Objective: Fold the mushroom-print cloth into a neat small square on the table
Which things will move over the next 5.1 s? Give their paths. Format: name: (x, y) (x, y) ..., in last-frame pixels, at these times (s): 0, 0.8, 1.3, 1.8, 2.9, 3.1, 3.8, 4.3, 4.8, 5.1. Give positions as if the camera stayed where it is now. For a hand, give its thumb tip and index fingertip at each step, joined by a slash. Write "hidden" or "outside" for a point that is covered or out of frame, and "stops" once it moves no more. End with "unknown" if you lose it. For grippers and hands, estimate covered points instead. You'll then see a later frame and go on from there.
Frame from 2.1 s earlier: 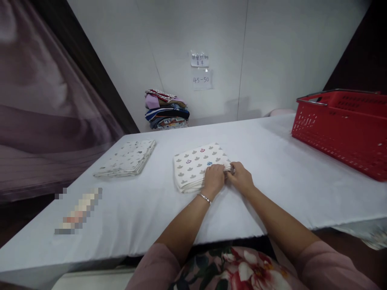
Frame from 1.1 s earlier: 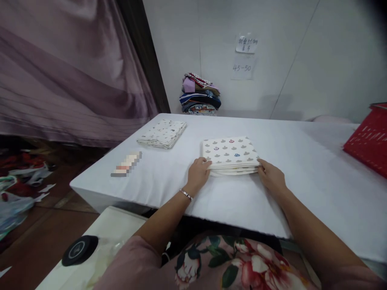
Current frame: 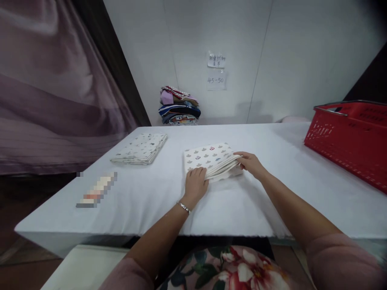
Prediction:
white mushroom-print cloth: (212, 161) (211, 161) (208, 154) (214, 164) (209, 159) stops
left hand: (206, 180)/(207, 170) (190, 166)/(196, 158) (181, 120)/(183, 119) (185, 126)/(186, 126) (193, 167)/(198, 165) (195, 169)/(201, 166) (199, 177)/(205, 173) (199, 179)/(206, 174) (210, 177)/(211, 171) (216, 173)/(216, 174)
right hand: (237, 159)/(233, 155) (232, 148)/(233, 155) (213, 101)/(217, 102) unknown

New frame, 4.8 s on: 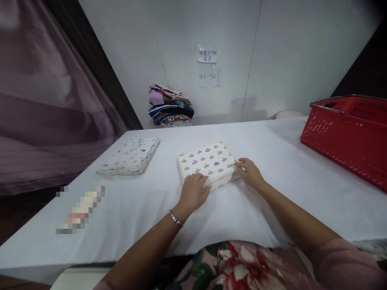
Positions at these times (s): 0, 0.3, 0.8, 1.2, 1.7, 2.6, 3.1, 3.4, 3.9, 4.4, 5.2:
left hand: (208, 186)/(208, 179) (214, 181)/(214, 181) (216, 178)/(214, 181) (214, 177)/(214, 180) (215, 180)/(214, 181) (212, 179)/(212, 181) (213, 178)/(212, 181) (219, 178)/(216, 176) (217, 176)/(222, 175) (222, 175)/(221, 179) (219, 175)/(220, 177)
right hand: (237, 168)/(232, 166) (233, 171)/(227, 170) (231, 171)/(226, 171) (231, 170)/(227, 171) (233, 173)/(228, 173) (233, 171)/(228, 172) (233, 170)/(229, 173) (234, 170)/(231, 172) (234, 170)/(231, 173) (234, 170)/(231, 172) (232, 173)/(228, 172)

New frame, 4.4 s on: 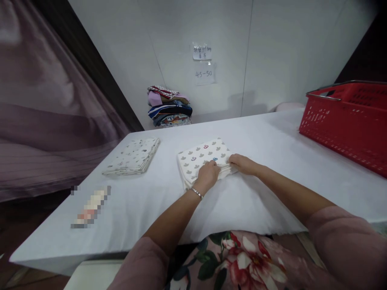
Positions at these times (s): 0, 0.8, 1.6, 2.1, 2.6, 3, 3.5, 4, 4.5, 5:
left hand: (219, 170)/(219, 174) (217, 170)/(218, 172) (204, 181)/(206, 179) (207, 178)/(206, 170) (207, 181)/(206, 172) (201, 165)/(199, 161) (177, 162)/(178, 162) (185, 162)/(183, 167) (183, 163)/(181, 165) (182, 167)/(182, 169)
right hand: (232, 164)/(229, 167) (230, 167)/(225, 166) (233, 168)/(225, 166) (234, 169)/(226, 167) (209, 153)/(207, 145) (214, 157)/(214, 151) (215, 156)/(215, 150) (218, 150)/(221, 144) (219, 150)/(222, 143) (224, 154)/(229, 146)

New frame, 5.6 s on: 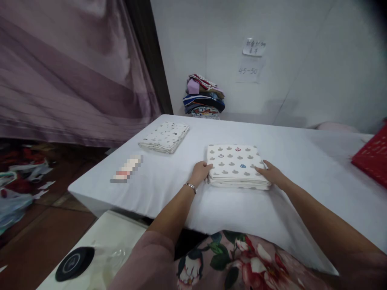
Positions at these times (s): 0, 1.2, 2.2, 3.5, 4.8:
left hand: (211, 165)/(208, 170) (230, 155)/(223, 148) (229, 149)/(224, 143) (246, 184)/(251, 181) (247, 184)/(252, 182)
right hand: (256, 167)/(263, 161) (235, 154)/(237, 146) (253, 151)/(254, 145) (256, 189)/(254, 188) (252, 191)/(253, 191)

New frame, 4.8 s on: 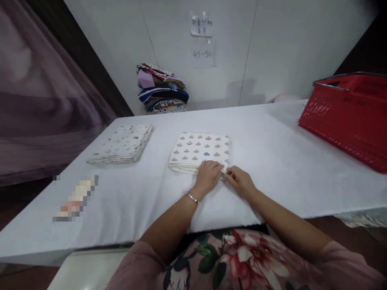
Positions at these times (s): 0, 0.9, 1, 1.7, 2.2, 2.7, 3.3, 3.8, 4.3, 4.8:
left hand: (220, 171)/(224, 167) (220, 175)/(219, 178) (220, 176)/(222, 177) (222, 175)/(225, 177) (222, 178)/(226, 184) (223, 179)/(226, 183) (221, 178)/(224, 181) (213, 180)/(216, 177) (173, 162)/(170, 161) (171, 164)/(172, 162)
right hand: (226, 175)/(227, 175) (228, 174)/(228, 175) (228, 174)/(228, 175) (227, 175)/(227, 176) (227, 177)/(226, 176) (227, 176)/(227, 176) (227, 177)/(227, 178) (225, 180)/(223, 168) (223, 181)/(218, 172) (223, 181)/(216, 175)

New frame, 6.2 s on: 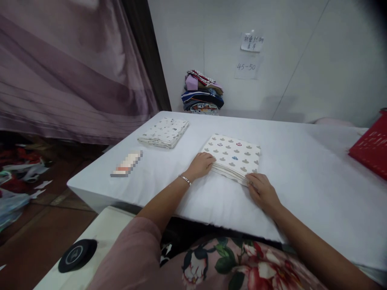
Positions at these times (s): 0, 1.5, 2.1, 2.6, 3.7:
left hand: (212, 164)/(217, 162) (213, 166)/(217, 164) (218, 166)/(222, 163) (215, 163)/(220, 163) (226, 165)/(229, 159)
right hand: (250, 184)/(245, 176) (231, 174)/(231, 170) (239, 174)/(230, 167) (240, 174)/(231, 166) (240, 167)/(231, 161)

